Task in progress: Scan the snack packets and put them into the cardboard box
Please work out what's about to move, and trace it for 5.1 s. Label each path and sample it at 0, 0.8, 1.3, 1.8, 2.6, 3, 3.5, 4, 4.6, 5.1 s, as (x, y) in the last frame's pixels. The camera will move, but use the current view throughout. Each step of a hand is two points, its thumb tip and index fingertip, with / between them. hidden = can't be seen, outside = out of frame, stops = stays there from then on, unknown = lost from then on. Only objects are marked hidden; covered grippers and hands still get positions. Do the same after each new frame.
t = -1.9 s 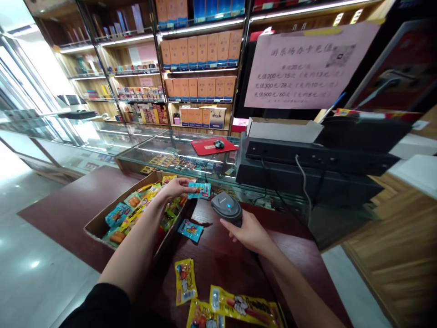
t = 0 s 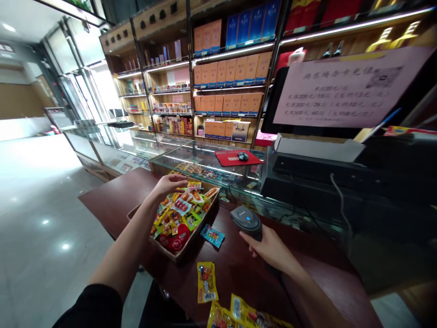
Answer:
gray barcode scanner: (247, 222) (255, 219) (270, 225) (267, 227) (270, 230) (243, 215) (277, 231) (356, 285) (280, 242) (253, 238)
small blue snack packet: (212, 236) (219, 239) (246, 206) (245, 200) (236, 197) hidden hidden hidden hidden hidden
long yellow snack packet: (259, 316) (259, 316) (259, 316) (259, 316) (259, 316) (259, 316) (259, 316) (251, 255) (245, 209) (245, 198)
left hand: (187, 182)/(186, 180) (214, 243)/(226, 235) (246, 209)/(241, 203) (242, 200)/(235, 195) (234, 194)/(227, 189) (187, 171)/(186, 174) (245, 218)/(243, 216) unknown
right hand: (242, 232)/(244, 231) (248, 230)/(251, 231) (260, 234)/(265, 236) (256, 233)/(261, 238) (256, 235)/(261, 239) (231, 222)/(237, 226) (262, 237)/(268, 243) (331, 285)/(335, 294) (267, 247)/(272, 251) (244, 244)/(247, 245)

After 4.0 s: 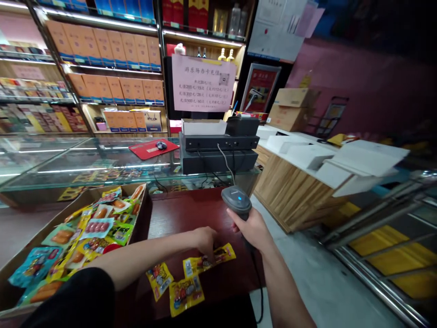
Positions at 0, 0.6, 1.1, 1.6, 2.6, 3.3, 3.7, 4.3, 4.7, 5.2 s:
gray barcode scanner: (237, 201) (203, 202) (186, 210) (187, 209) (164, 205) (195, 215) (203, 209) (206, 201) (208, 208) (199, 208)
long yellow snack packet: (193, 225) (177, 191) (173, 182) (173, 183) hidden hidden hidden hidden hidden hidden
small yellow snack packet: (159, 280) (159, 280) (159, 280) (159, 280) (159, 280) (168, 273) (168, 245) (168, 216) stops
wide yellow snack packet: (186, 294) (186, 294) (186, 294) (186, 294) (186, 294) (186, 294) (197, 259) (183, 206) (184, 209) (183, 195)
right hand: (229, 209)/(232, 212) (196, 211)/(200, 211) (181, 219)/(184, 218) (182, 219)/(186, 218) (158, 216)/(164, 216) (193, 227)/(192, 222) (201, 218)/(201, 216) (202, 209)/(205, 209) (204, 216)/(207, 217) (195, 218)/(198, 218)

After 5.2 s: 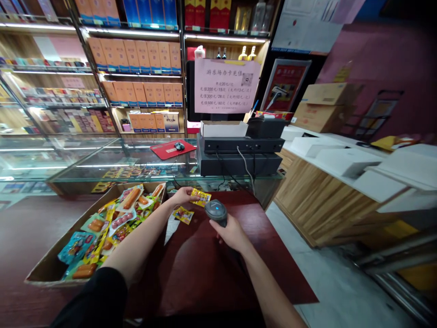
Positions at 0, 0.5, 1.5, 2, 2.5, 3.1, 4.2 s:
gray barcode scanner: (216, 212) (215, 212) (200, 208) (206, 209) (224, 215) (213, 220) (213, 218)
small yellow snack packet: (184, 215) (184, 215) (184, 215) (184, 215) (184, 215) (189, 216) (196, 204)
left hand: (201, 200)/(199, 196) (198, 203)/(194, 199) (122, 187)/(118, 188) (170, 192)/(167, 191) (191, 204)/(190, 203) (187, 217)/(188, 211) (195, 204)/(196, 201)
right hand: (212, 222)/(214, 222) (211, 221)/(214, 221) (193, 217)/(198, 217) (200, 218)/(204, 219) (218, 222)/(222, 224) (209, 228)/(212, 229) (209, 227)/(212, 228)

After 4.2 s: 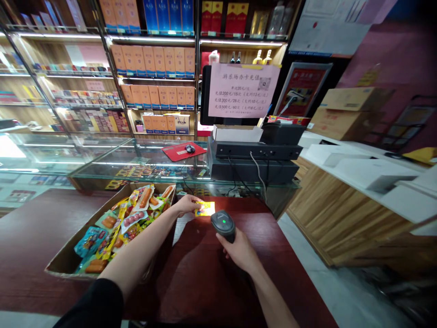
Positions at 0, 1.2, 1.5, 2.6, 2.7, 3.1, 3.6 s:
gray barcode scanner: (223, 225) (162, 211) (143, 228) (136, 267) (135, 270) (171, 212) (176, 210)
shallow cardboard box: (115, 232) (115, 232) (115, 232) (222, 269) (236, 261) (226, 198) (228, 194)
pile of assorted snack packets: (123, 226) (123, 226) (123, 226) (216, 260) (227, 251) hidden hidden
left hand: (205, 208)/(205, 205) (169, 221)/(170, 209) (156, 226)/(161, 216) unknown
right hand: (219, 234)/(221, 235) (165, 233)/(162, 213) (175, 179)/(176, 168) (233, 321)/(246, 323) (245, 308)/(261, 306) (226, 168)/(237, 172) (260, 204)/(261, 195)

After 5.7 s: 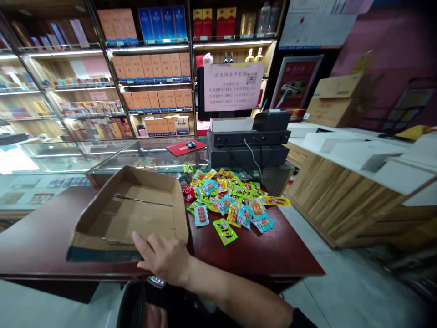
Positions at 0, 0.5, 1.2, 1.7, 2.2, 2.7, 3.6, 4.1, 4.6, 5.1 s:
gray barcode scanner: hidden (159, 262) (255, 191) (246, 193) (234, 183) (235, 185) (224, 185) (214, 182) stops
shallow cardboard box: (133, 214) (151, 217) stops
green snack packet: (188, 168) (188, 168) hidden hidden (202, 181) (192, 183) (202, 174) (199, 168) stops
right hand: (137, 265)/(136, 231) (185, 249)/(177, 225) (245, 197)/(243, 198) (238, 199)/(242, 200) (226, 190)/(228, 196) (228, 192)/(232, 199) (217, 193)/(220, 196) (211, 192)/(207, 186) stops

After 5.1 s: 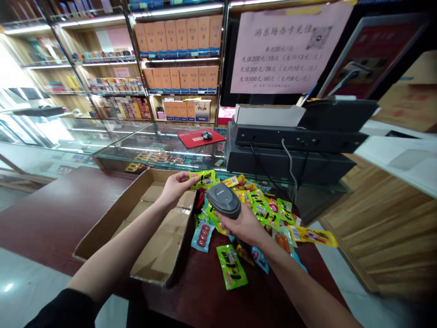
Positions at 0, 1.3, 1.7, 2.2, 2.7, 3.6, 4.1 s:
gray barcode scanner: (224, 201) (278, 182) (284, 181) (243, 194) (220, 210) stops
green snack packet: (203, 179) (149, 230) stops
light blue snack packet: hidden (223, 199) (222, 194) (198, 184) (192, 182) (193, 183) (179, 177)
left hand: (199, 178)/(196, 178) (226, 198)/(224, 188) (222, 199)/(220, 189) (201, 183)/(196, 179) (192, 179)/(191, 175) (193, 181)/(192, 177) (180, 175)/(178, 172)
right hand: (216, 215)/(214, 206) (264, 192)/(264, 195) (270, 193)/(270, 196) (235, 208)/(237, 209) (213, 224)/(220, 232) (213, 225)/(217, 226) (214, 222)/(220, 228)

